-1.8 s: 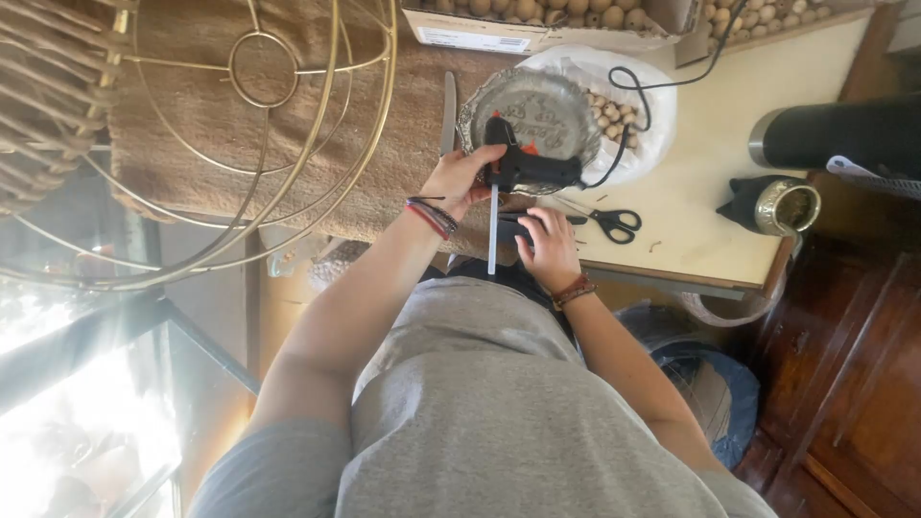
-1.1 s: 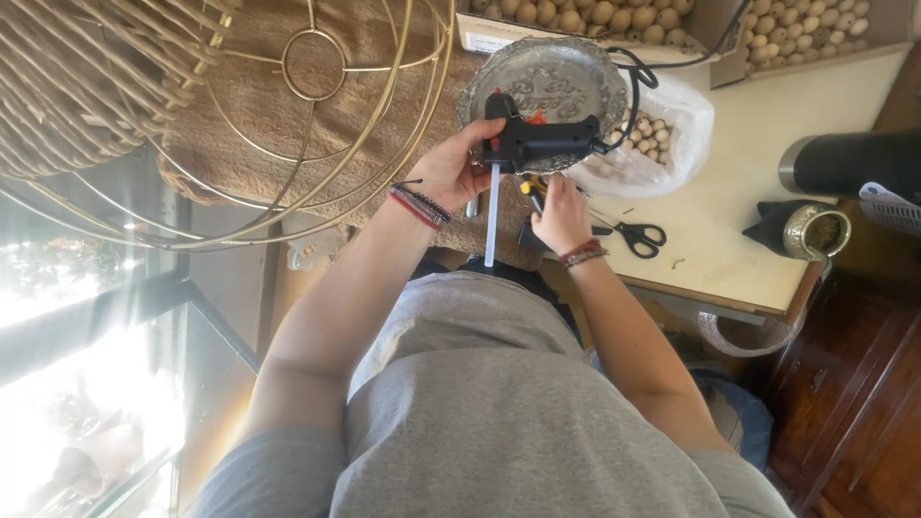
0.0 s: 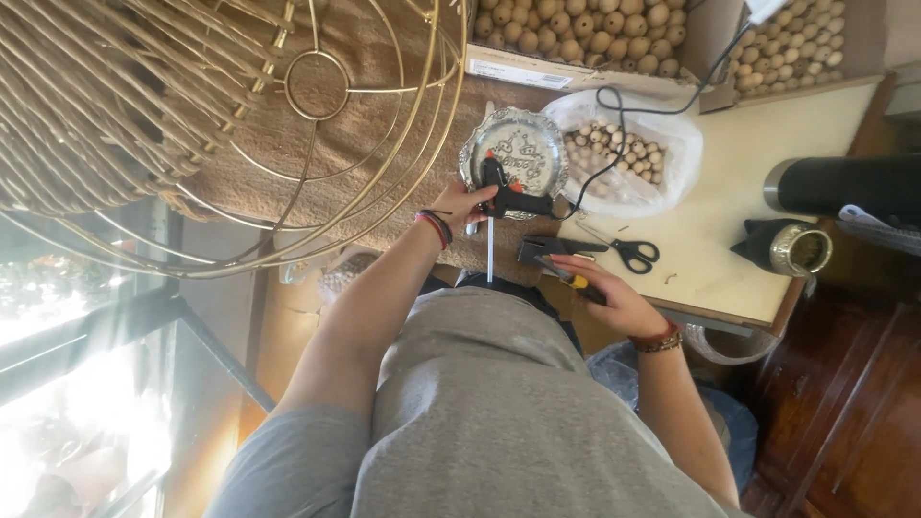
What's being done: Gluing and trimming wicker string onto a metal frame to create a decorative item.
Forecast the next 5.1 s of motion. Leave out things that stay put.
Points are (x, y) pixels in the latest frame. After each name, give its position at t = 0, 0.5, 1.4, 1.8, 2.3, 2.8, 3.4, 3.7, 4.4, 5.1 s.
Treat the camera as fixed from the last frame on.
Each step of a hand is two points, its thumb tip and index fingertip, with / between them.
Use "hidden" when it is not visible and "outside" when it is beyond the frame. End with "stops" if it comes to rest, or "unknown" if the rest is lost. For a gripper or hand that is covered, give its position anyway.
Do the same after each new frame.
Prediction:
yellow and black pliers: (570, 279) (498, 223) (415, 264) (249, 217) (214, 216) (226, 219) (236, 222) (242, 219) (234, 241) (224, 245)
loose wicker string end: hidden hidden (135, 251) (144, 207) (173, 201) (201, 202) (212, 197) (214, 203) (109, 260) (182, 233)
left hand: (502, 185)/(484, 191) (473, 224)/(477, 211) (275, 313)/(292, 301) (17, 286)/(40, 260) (19, 256)/(43, 247) (46, 256)/(54, 251) (42, 261)/(54, 249) (22, 259)/(52, 249) outside outside
right hand: (581, 302)/(554, 266) (501, 265)/(479, 224) (445, 278)/(411, 267) (318, 227)/(265, 181) (276, 231)/(244, 189) (292, 235)/(259, 188) (296, 238)/(264, 190) (306, 231)/(267, 184) (299, 245)/(258, 206) (288, 253)/(258, 209)

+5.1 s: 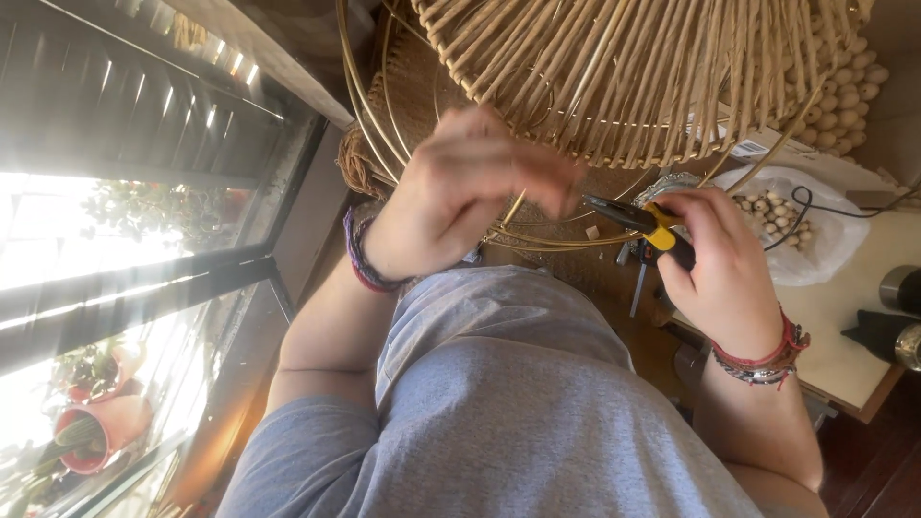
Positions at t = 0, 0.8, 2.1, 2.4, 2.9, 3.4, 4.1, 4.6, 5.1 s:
black hot glue gun: (646, 252) (646, 252) (646, 252) (646, 252) (649, 245) (675, 249) (888, 305) (869, 316) (861, 313)
yellow and black pliers: (652, 227) (719, 297) (623, 253) (602, 257) (588, 234) stops
small tan paper strip: (591, 232) (591, 232) (591, 232) (608, 239) (644, 254) (721, 242) (855, 303) stops
loose wicker string end: (515, 206) (477, 200) hidden hidden hidden hidden hidden hidden hidden
left hand: (486, 161)/(554, 216) (637, 311)/(655, 315) (570, 254)/(566, 251) (586, 232)/(587, 223) (639, 254)/(637, 252) (710, 240)/(707, 244) (838, 298)/(817, 303) (856, 303)/(829, 306) (851, 301)/(828, 304)
right hand: (674, 247)/(662, 203) (728, 324)/(736, 292) (616, 267)/(633, 259) (592, 260)/(616, 251) (681, 260)/(692, 234) (687, 261)/(700, 256) outside outside (910, 341)/outside

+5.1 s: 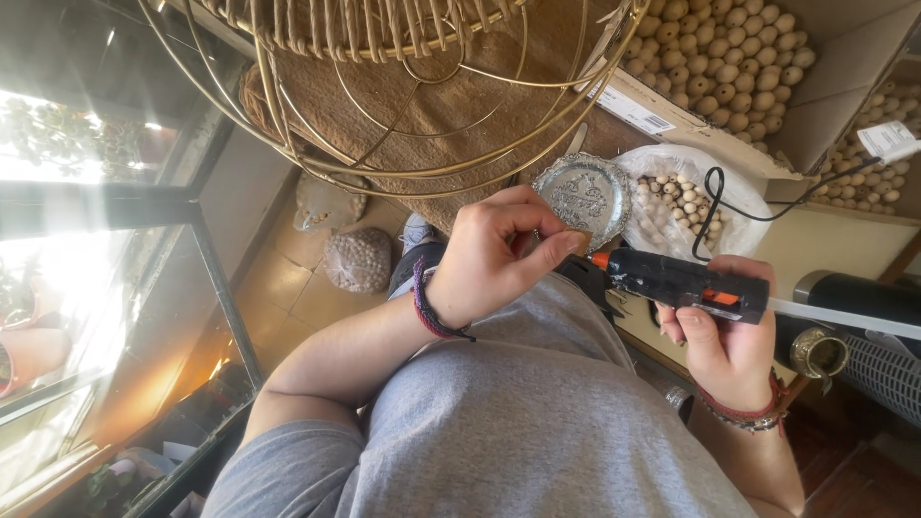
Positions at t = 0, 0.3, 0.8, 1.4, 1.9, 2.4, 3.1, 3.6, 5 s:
black hot glue gun: (685, 286) (695, 281) (690, 274) (693, 257) (697, 254) (634, 215) (656, 231) (664, 252) (674, 265)
small tan paper strip: (581, 242) (577, 238) (577, 232) (575, 225) (573, 222) (651, 292) (676, 306) hidden hidden
left hand: (580, 239)/(572, 246) (578, 234)/(563, 245) (576, 231)/(566, 240) (574, 220)/(561, 233) (573, 217)/(558, 231) (644, 282)/(655, 280) (666, 300)/(672, 295) (668, 313)/(682, 310) (677, 325)/(693, 321)
right hand: (685, 305)/(712, 276) (699, 311)/(711, 262) (687, 292)/(701, 258) (696, 280)/(701, 237) (692, 270)/(676, 258) (680, 244)/(648, 214) (705, 278)/(695, 272) (701, 283)/(691, 322) (701, 277)/(691, 327)

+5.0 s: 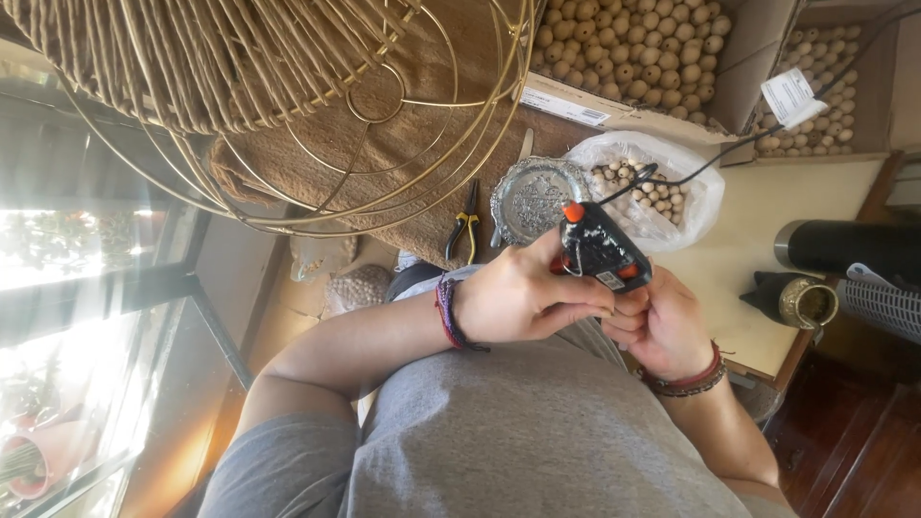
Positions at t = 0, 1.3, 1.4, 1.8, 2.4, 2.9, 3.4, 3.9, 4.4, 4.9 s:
black hot glue gun: (603, 249) (646, 226) (641, 230) (633, 229) (647, 226) (650, 226) (656, 229) (640, 232) (628, 255) (551, 226)
small tan paper strip: hidden (546, 207) (547, 209) (549, 208) (548, 202) (549, 204) (551, 209) (549, 207) (545, 199) (511, 215)
left hand: (602, 306)/(614, 299) (546, 200)/(534, 211) (548, 202)/(536, 214) (548, 203)/(534, 218) (548, 202)/(544, 216) (548, 208)/(554, 211) (549, 211)/(551, 214) (548, 210)/(550, 210) (544, 194)/(547, 203) (509, 203)/(519, 212)
right hand: (640, 255)/(642, 305) (662, 239)/(676, 218) (656, 242)/(671, 218) (647, 239)/(670, 217) (660, 238)/(685, 216) (663, 239)/(684, 214) (668, 241)/(694, 220) (656, 246)/(682, 223) (632, 275)/(671, 249) (561, 241)/(545, 214)

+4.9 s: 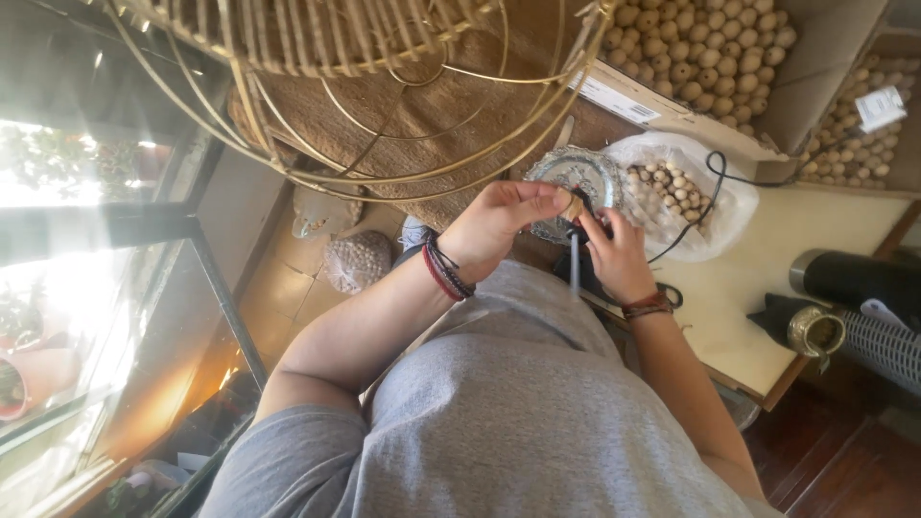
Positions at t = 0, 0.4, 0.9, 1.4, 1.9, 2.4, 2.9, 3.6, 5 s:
black hot glue gun: (583, 220) (549, 218) (505, 205) stops
small tan paper strip: (571, 207) (425, 244) (231, 119) (270, 103) (273, 95) (268, 97) (251, 89) (253, 95) (270, 91)
loose wicker string end: hidden hidden (255, 144) (269, 138) (254, 119) (237, 137) (247, 147) (242, 157) (275, 147)
left hand: (573, 194)/(578, 205) (408, 242)/(418, 243) (188, 113)/(203, 113) (226, 93)/(238, 96) (234, 91)/(249, 94) (228, 83)/(256, 99) (235, 85)/(257, 100) (235, 100)/(255, 123) (201, 119)/(191, 123)
right hand: (590, 237)/(581, 207) (555, 220)/(542, 206) (246, 135)/(261, 142) (247, 156)/(262, 169) (232, 149)/(241, 165) (223, 146)/(240, 162) (241, 145)/(252, 155) (241, 150)/(251, 162) (285, 112)/(292, 104)

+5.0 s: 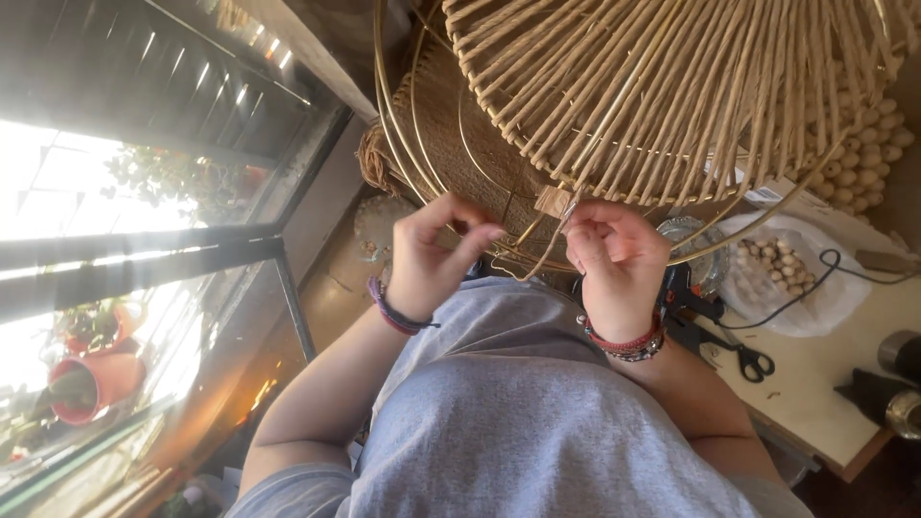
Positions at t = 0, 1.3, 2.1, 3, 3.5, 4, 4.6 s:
small tan paper strip: (554, 201) (581, 221) hidden (594, 201) (578, 211) hidden hidden
loose wicker string end: (548, 250) (559, 237) (519, 201) (512, 213) hidden hidden hidden
left hand: (511, 230)/(492, 229) (543, 220)/(573, 204) (608, 158)/(600, 155) (605, 173)/(589, 171) (560, 229)/(569, 216) (687, 355)/(691, 358) (750, 373)/(752, 369)
right hand: (569, 223)/(572, 215) (555, 255)/(554, 259) (662, 219)/(649, 223) (591, 208)/(605, 209) (597, 231)/(598, 232) (671, 310)/(663, 300) (798, 398)/(791, 398)

